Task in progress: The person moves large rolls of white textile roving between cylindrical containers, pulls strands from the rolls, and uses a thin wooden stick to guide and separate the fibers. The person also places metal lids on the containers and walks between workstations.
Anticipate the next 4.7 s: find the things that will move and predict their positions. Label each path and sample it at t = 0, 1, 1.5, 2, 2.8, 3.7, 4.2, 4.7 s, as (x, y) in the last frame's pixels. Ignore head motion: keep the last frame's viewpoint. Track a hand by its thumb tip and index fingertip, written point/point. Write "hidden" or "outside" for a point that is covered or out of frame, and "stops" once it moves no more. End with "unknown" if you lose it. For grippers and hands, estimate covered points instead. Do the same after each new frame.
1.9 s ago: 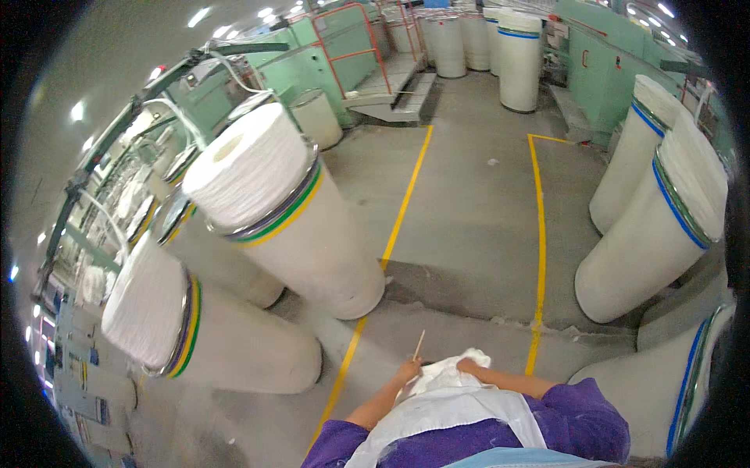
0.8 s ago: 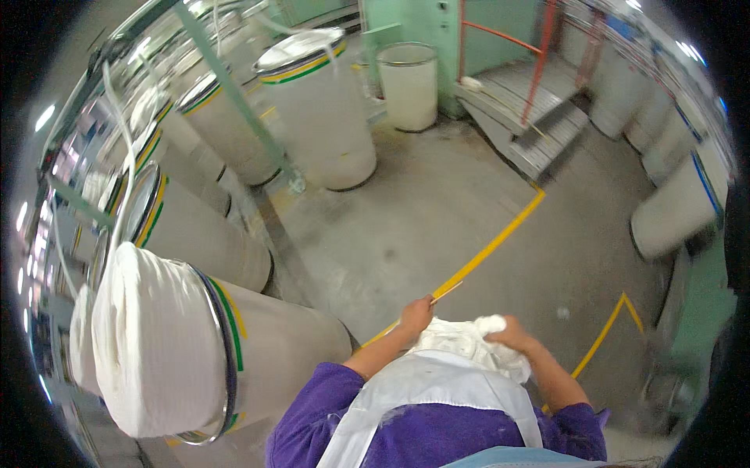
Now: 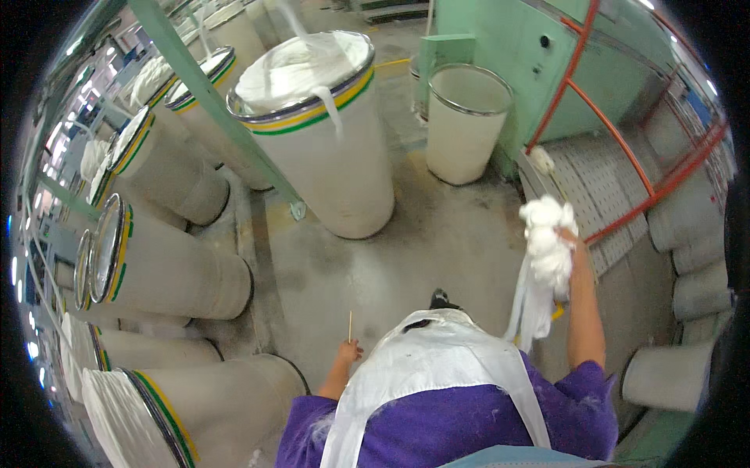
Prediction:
thin wooden stick: (350, 328) (352, 211) hidden hidden hidden hidden hidden hidden
bundle of white waste roving: (546, 252) (468, 112) hidden hidden hidden hidden hidden hidden
empty can with broken green and yellow stripes: (170, 263) (170, 263) (170, 263) (170, 263) (130, 272) (103, 273) (92, 280) (83, 292)
left hand: (359, 338)/(358, 339) (356, 220)/(358, 230) (335, 309)/(328, 311) (225, 314)/(225, 315) (125, 270)/(121, 259) (95, 276)/(91, 272) (88, 284)/(85, 282) (83, 296)/(80, 294)
right hand: (558, 226)/(551, 222) (398, 196)/(390, 196) (296, 273)/(304, 279) (211, 264)/(205, 271) (128, 229)/(128, 228) (96, 254)/(93, 253) (89, 263)/(86, 262) (83, 277)/(79, 276)

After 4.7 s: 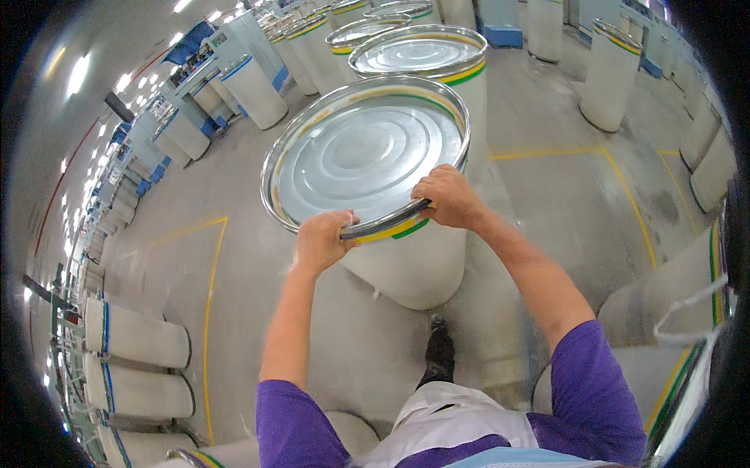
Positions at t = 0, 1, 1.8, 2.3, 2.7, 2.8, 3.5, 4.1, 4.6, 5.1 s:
empty can with broken green and yellow stripes: (381, 187) (344, 104) (341, 74) (343, 73) (341, 76) (342, 75) (333, 54) (333, 54) (333, 54) hidden
empty can with green and yellow stripes: (428, 64) (439, 66) (444, 48) (441, 34) (463, 44) (465, 45) (470, 34) (484, 41) (381, 39) (381, 39)
empty can with green and yellow stripes: hidden hidden hidden (499, 24) (499, 24) (499, 24) (499, 24) (499, 24) (526, 31) (536, 31)
left hand: (355, 245)/(353, 222) (336, 108)/(330, 100) (334, 81)/(328, 76) (325, 83)/(321, 74) (322, 77)/(317, 69) (324, 75)/(318, 67) (429, 37)/(423, 32) (417, 29)/(407, 29) (538, 39)/(538, 32) (536, 30)/(534, 25)
right hand: (424, 213)/(419, 200) (469, 65)/(471, 54) (472, 53)/(475, 45) (466, 54)/(468, 45) (487, 64)/(487, 57) (487, 67)/(487, 60) (476, 68)/(477, 66) (503, 58)/(498, 44) (621, 180)/(624, 185) (616, 114)/(617, 118)

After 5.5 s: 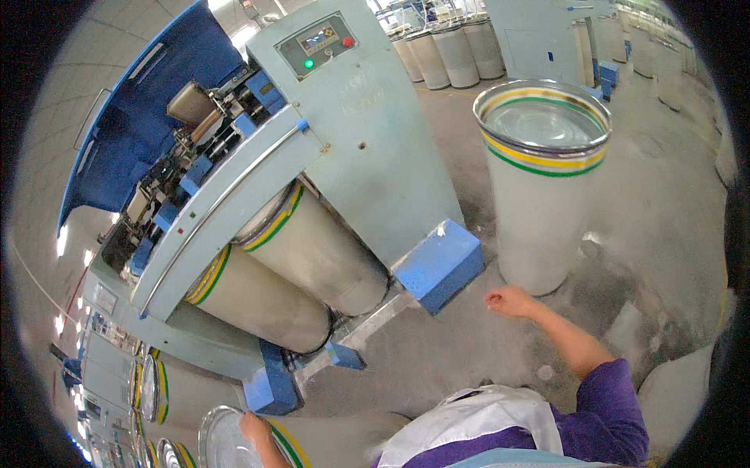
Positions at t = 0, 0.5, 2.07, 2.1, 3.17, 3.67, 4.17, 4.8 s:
empty can with green and yellow stripes: (281, 442) (223, 398) hidden hidden hidden hidden hidden hidden
left hand: (261, 420)/(252, 414) (327, 387)/(309, 390) (384, 258)/(397, 268) (389, 251)/(403, 263) (626, 322)/(622, 317) (662, 338)/(660, 338) unknown
right hand: (490, 308)/(488, 300) (390, 108)/(379, 93) (397, 237)/(392, 235) (403, 244)/(398, 241) unknown

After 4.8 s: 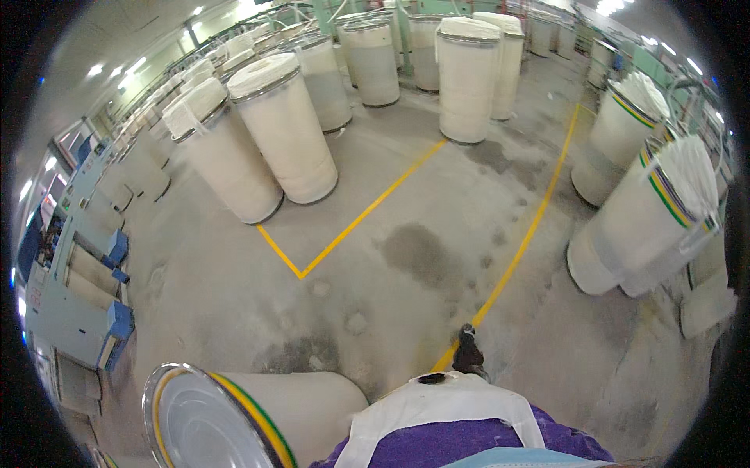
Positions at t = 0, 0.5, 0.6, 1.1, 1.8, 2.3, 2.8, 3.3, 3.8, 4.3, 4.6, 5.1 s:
can heaped full of white roving: (285, 129) (285, 129) (285, 129) (285, 129) (264, 110) (264, 112) (279, 97) (304, 87) (342, 73) (376, 56) (395, 51) (407, 40)
left hand: (369, 407)/(367, 410) (393, 286)/(395, 292) (389, 286)/(390, 292) (328, 189)/(327, 193) (264, 98)/(257, 95) (268, 98)/(257, 90) (305, 74)/(299, 73) (310, 77)/(308, 73) (315, 68)/(318, 63) (353, 51)/(354, 49) (375, 42)/(374, 40) (382, 34)/(383, 31)
right hand: (514, 404)/(517, 404) (513, 239)/(513, 238) (491, 208)/(491, 207) (422, 133)/(422, 135) (284, 81)/(283, 82) (287, 84)/(283, 83) (315, 65)/(312, 64) (339, 56)/(336, 55) (360, 49)/(359, 45) (395, 43)/(393, 36) (416, 40)/(415, 34) (427, 23)/(430, 22)

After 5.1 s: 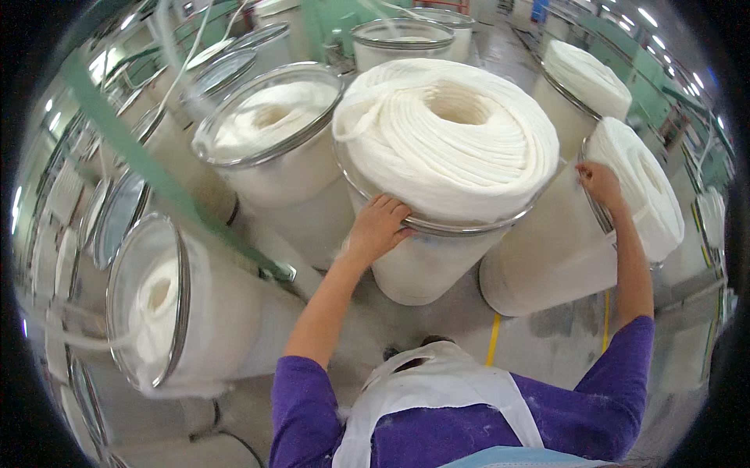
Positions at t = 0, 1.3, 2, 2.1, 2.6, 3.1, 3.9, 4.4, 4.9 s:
can heaped full of white roving: (443, 173) (425, 157) stops
partly filled roving can with green tag: (281, 152) (281, 152) (263, 151) (261, 154) (257, 164) stops
thick white roving tail: (202, 146) (202, 146) (202, 146) (202, 146) (222, 201) (226, 227) (288, 200) (299, 203) (286, 213)
long white roving strand: hidden (298, 172) (359, 165) stops
left hand: (415, 234)/(412, 214) (282, 254)/(282, 247) (255, 244)/(252, 239) (237, 234)/(229, 229) (209, 206)/(215, 205) (234, 266)/(241, 262) (278, 232)/(282, 226) (308, 196)/(321, 203) (307, 218)/(320, 220)
right hand: (578, 179)/(578, 166) (285, 172)/(265, 180) (263, 194)/(261, 182) (277, 189)/(275, 177) (308, 163)/(300, 135) (262, 212)/(262, 207) (321, 236)/(323, 249) (376, 275)/(378, 282) (380, 231)/(386, 233)

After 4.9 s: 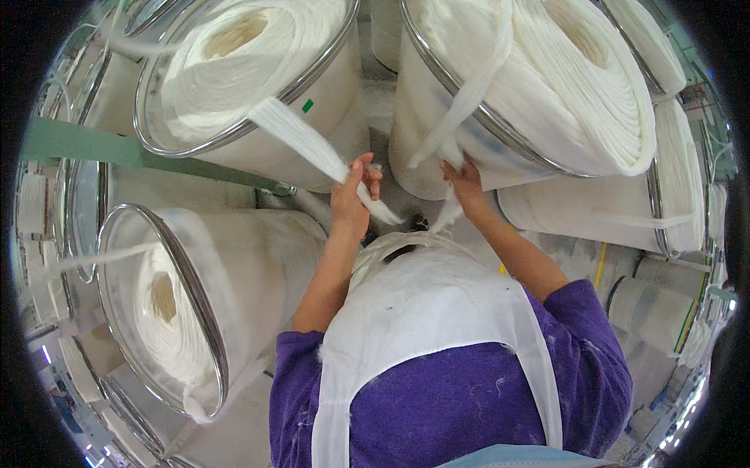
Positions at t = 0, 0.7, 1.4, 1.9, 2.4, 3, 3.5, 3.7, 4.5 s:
thick white roving tail: (319, 154) (340, 132) (320, 130) (301, 148) (294, 150) (285, 151) (293, 143) (293, 135) (277, 124)
long white roving strand: (464, 105) (450, 113) (445, 87) (462, 76) (462, 76) (480, 67) (484, 87) stops
left hand: (355, 161)/(370, 158) (422, 165)/(424, 158) (359, 164)/(358, 155) (332, 193)/(341, 183) (329, 196)/(341, 189) (330, 191)/(342, 186) (352, 182)/(368, 177) (359, 174)/(369, 165) (361, 163)/(355, 139)
right hand: (441, 164)/(443, 162) (396, 218)/(390, 209) (455, 245)/(451, 248) (447, 230)/(447, 225) (433, 221)/(430, 217) (431, 126)/(424, 109) (373, 174)/(375, 172) (374, 182)/(378, 162) (378, 181)/(382, 170)

